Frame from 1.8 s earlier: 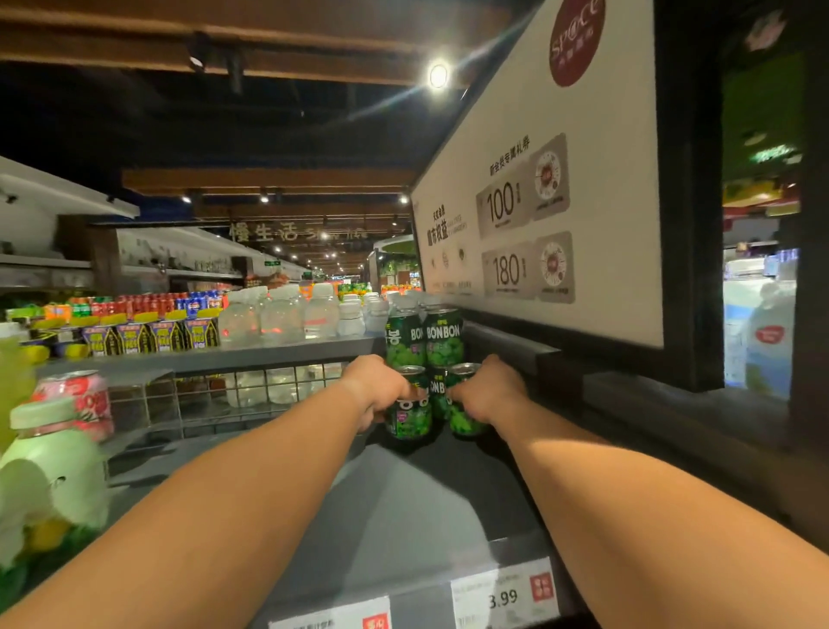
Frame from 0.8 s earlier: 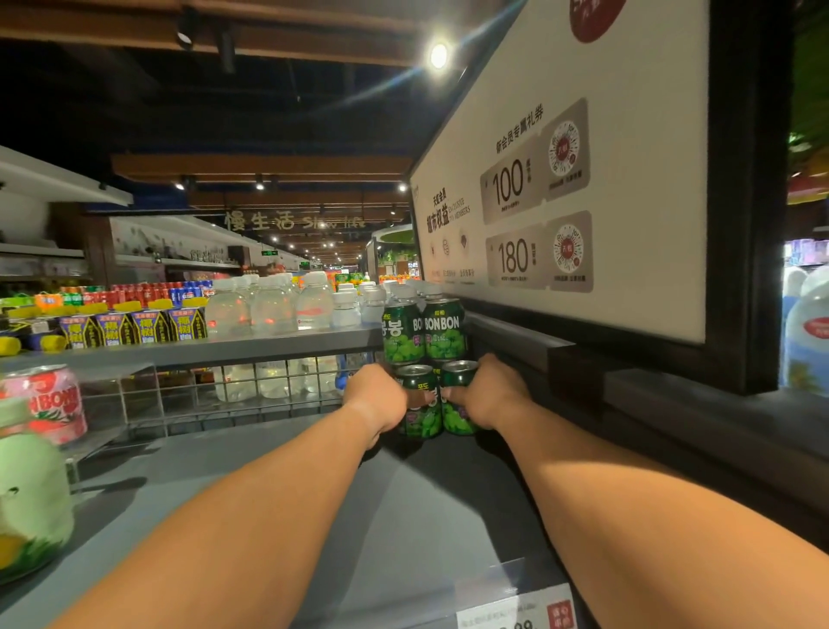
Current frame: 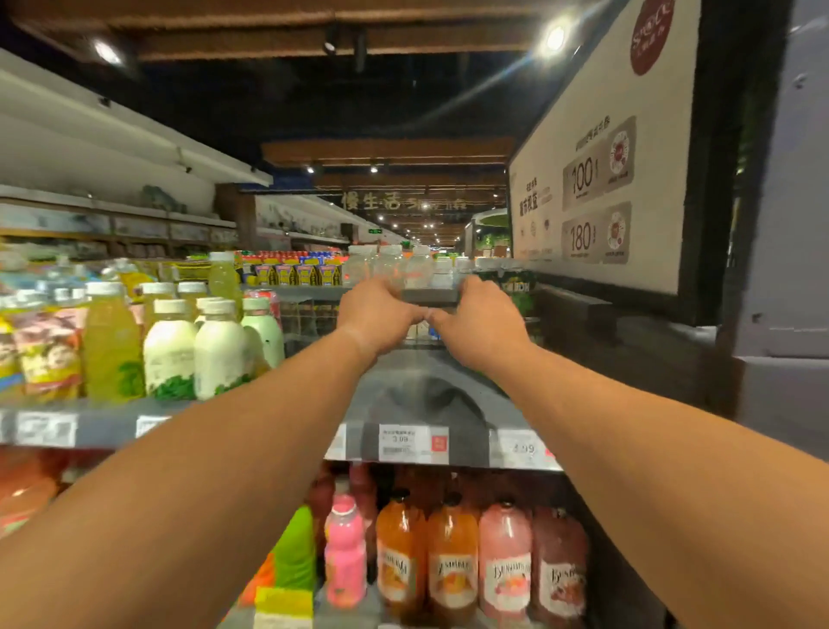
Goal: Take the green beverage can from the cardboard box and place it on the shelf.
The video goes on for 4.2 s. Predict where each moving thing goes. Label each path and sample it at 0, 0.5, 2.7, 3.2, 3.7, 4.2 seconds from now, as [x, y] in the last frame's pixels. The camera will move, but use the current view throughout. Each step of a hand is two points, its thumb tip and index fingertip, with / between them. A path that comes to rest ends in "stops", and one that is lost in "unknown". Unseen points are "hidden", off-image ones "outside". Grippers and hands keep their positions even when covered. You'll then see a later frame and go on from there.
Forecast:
left hand: [429, 313]/[408, 308] outside outside unknown
right hand: [428, 309]/[459, 296] [47, 499]/[118, 452] outside unknown

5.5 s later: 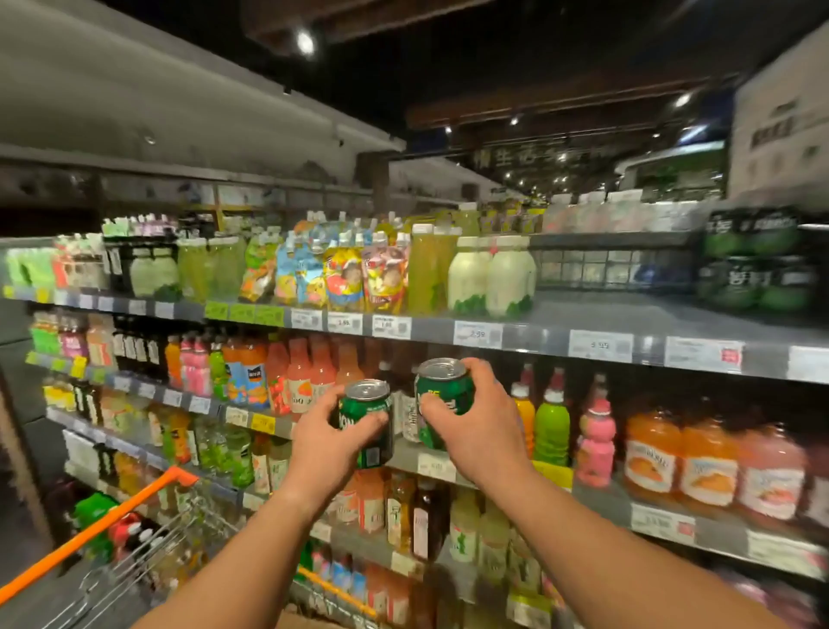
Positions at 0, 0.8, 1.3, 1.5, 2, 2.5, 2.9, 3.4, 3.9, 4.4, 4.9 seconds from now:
green beverage can: [367, 421] [700, 297] [723, 257] [727, 239] [736, 234] stops
green beverage can: [443, 401] outside outside [824, 227] [812, 220] [803, 226] [801, 225] [802, 226] [803, 224] outside hidden
left hand: [384, 416]/[365, 389] [790, 270]/[710, 259] [784, 237]/[755, 235] [771, 217]/[738, 215] [776, 209]/[741, 215] [787, 213]/[753, 221] [776, 236]/[747, 230] [773, 243]/[736, 231] [775, 238]/[719, 238] [740, 249]/[679, 232] [467, 511]/[432, 495]
right hand: [424, 400]/[449, 371] outside [816, 235]/outside [800, 214]/[819, 225] [791, 208]/[819, 206] [784, 210]/[807, 212] [784, 214]/[810, 214] [787, 224]/[817, 215] [785, 227]/outside [733, 245]/[770, 229] [510, 503]/[526, 467]

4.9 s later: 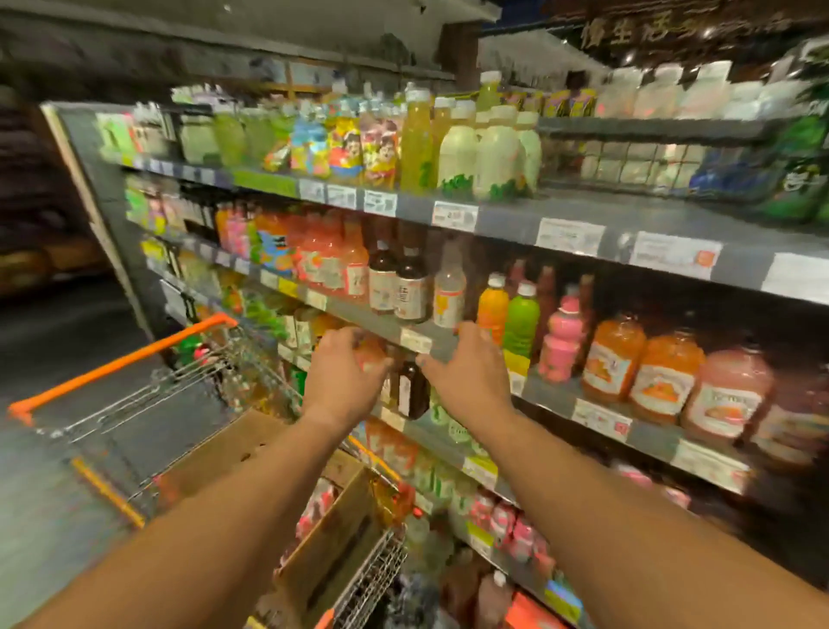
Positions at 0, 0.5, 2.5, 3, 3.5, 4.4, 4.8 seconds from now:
green beverage can: hidden hidden hidden hidden [272, 444] [364, 213] [487, 161]
green beverage can: hidden hidden hidden [322, 519] [295, 438] [401, 215] [542, 146]
left hand: [389, 357]/[366, 342] [235, 508]/[219, 498] unknown
right hand: [421, 355]/[452, 334] [276, 491]/[310, 461] unknown

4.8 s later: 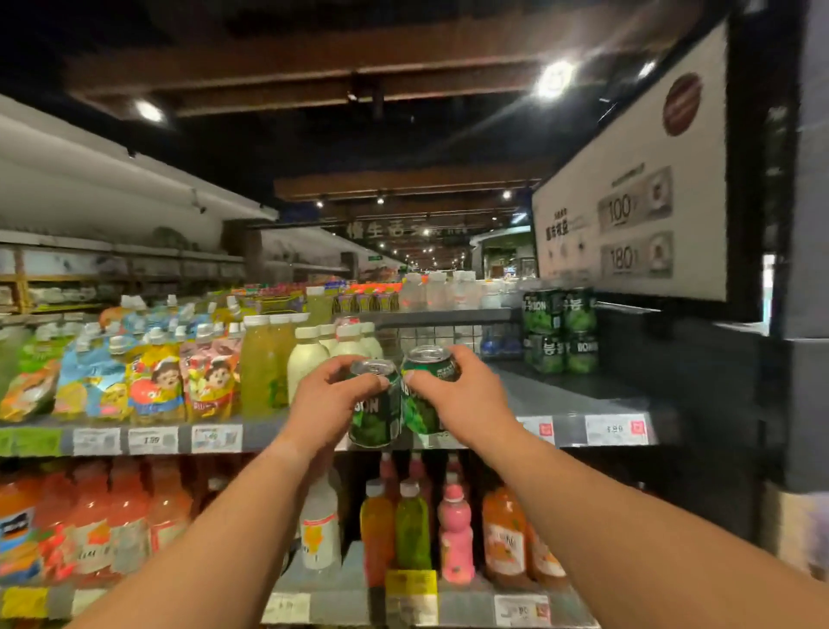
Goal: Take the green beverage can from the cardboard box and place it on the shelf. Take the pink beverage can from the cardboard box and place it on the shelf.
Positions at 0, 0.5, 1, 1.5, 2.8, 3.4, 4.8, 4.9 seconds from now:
green beverage can: [374, 403] [516, 363] [547, 366] [551, 364] [552, 359] stops
green beverage can: [429, 389] [587, 353] [598, 359] [594, 357] stops
left hand: [384, 386]/[373, 368] [538, 338]/[518, 329] [568, 348]/[547, 338] [565, 354]/[547, 350] [566, 356]/[539, 354] [450, 402]/[425, 383] outside outside
right hand: [405, 371]/[434, 347] [571, 332]/[587, 336] [580, 342]/[600, 345] [588, 359]/[604, 354] [581, 363]/[611, 353] [458, 388]/[473, 368] outside outside

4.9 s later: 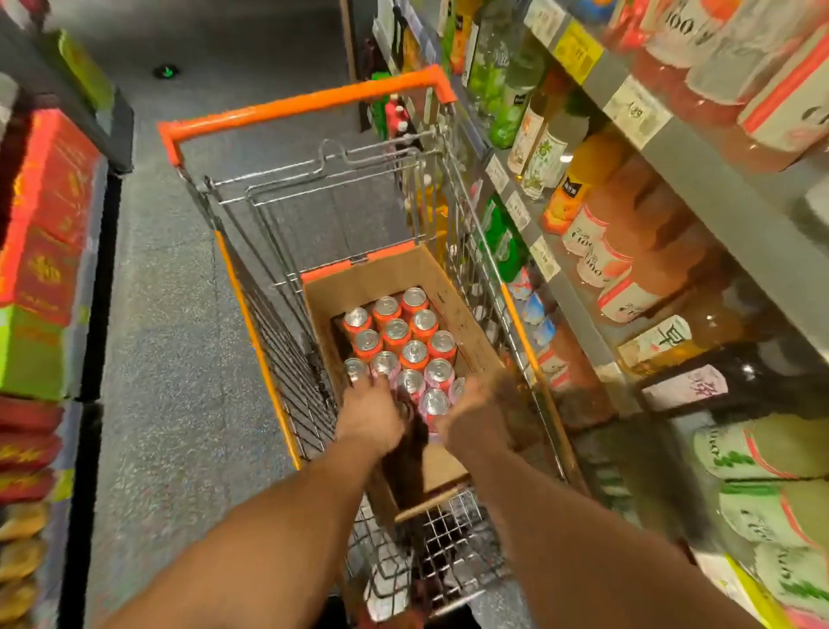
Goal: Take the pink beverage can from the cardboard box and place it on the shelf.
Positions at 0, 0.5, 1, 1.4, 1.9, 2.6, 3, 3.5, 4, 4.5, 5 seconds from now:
pink beverage can: [435, 407] [426, 403] [426, 398] [466, 339] hidden hidden hidden hidden hidden hidden hidden
left hand: [401, 409]/[382, 380] [397, 405]/[392, 394] [402, 406]/[399, 386] [439, 367]/[425, 330] unknown
right hand: [435, 432]/[446, 420] [430, 406]/[437, 384] [423, 404]/[438, 375] [440, 350]/[493, 324] unknown

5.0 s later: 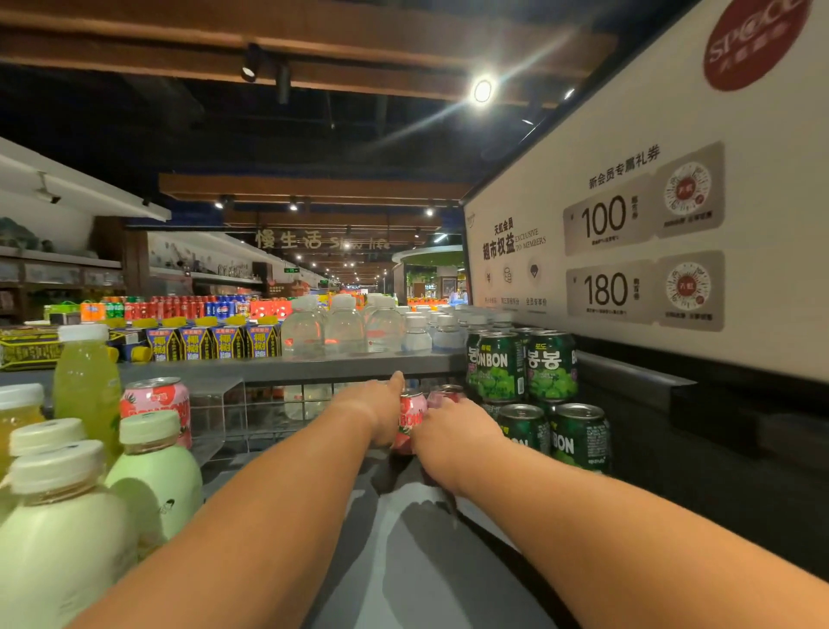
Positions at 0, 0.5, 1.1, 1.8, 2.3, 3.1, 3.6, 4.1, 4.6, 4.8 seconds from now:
pink beverage can: [448, 399] [450, 422] stops
pink beverage can: hidden hidden hidden hidden hidden hidden hidden hidden [383, 550] [386, 464]
pink beverage can: hidden hidden hidden hidden hidden hidden hidden hidden [538, 590] [496, 484]
left hand: [380, 430]/[397, 368] [358, 485]/[358, 442] outside unknown
right hand: [429, 438]/[426, 429] [482, 479]/[472, 471] outside unknown

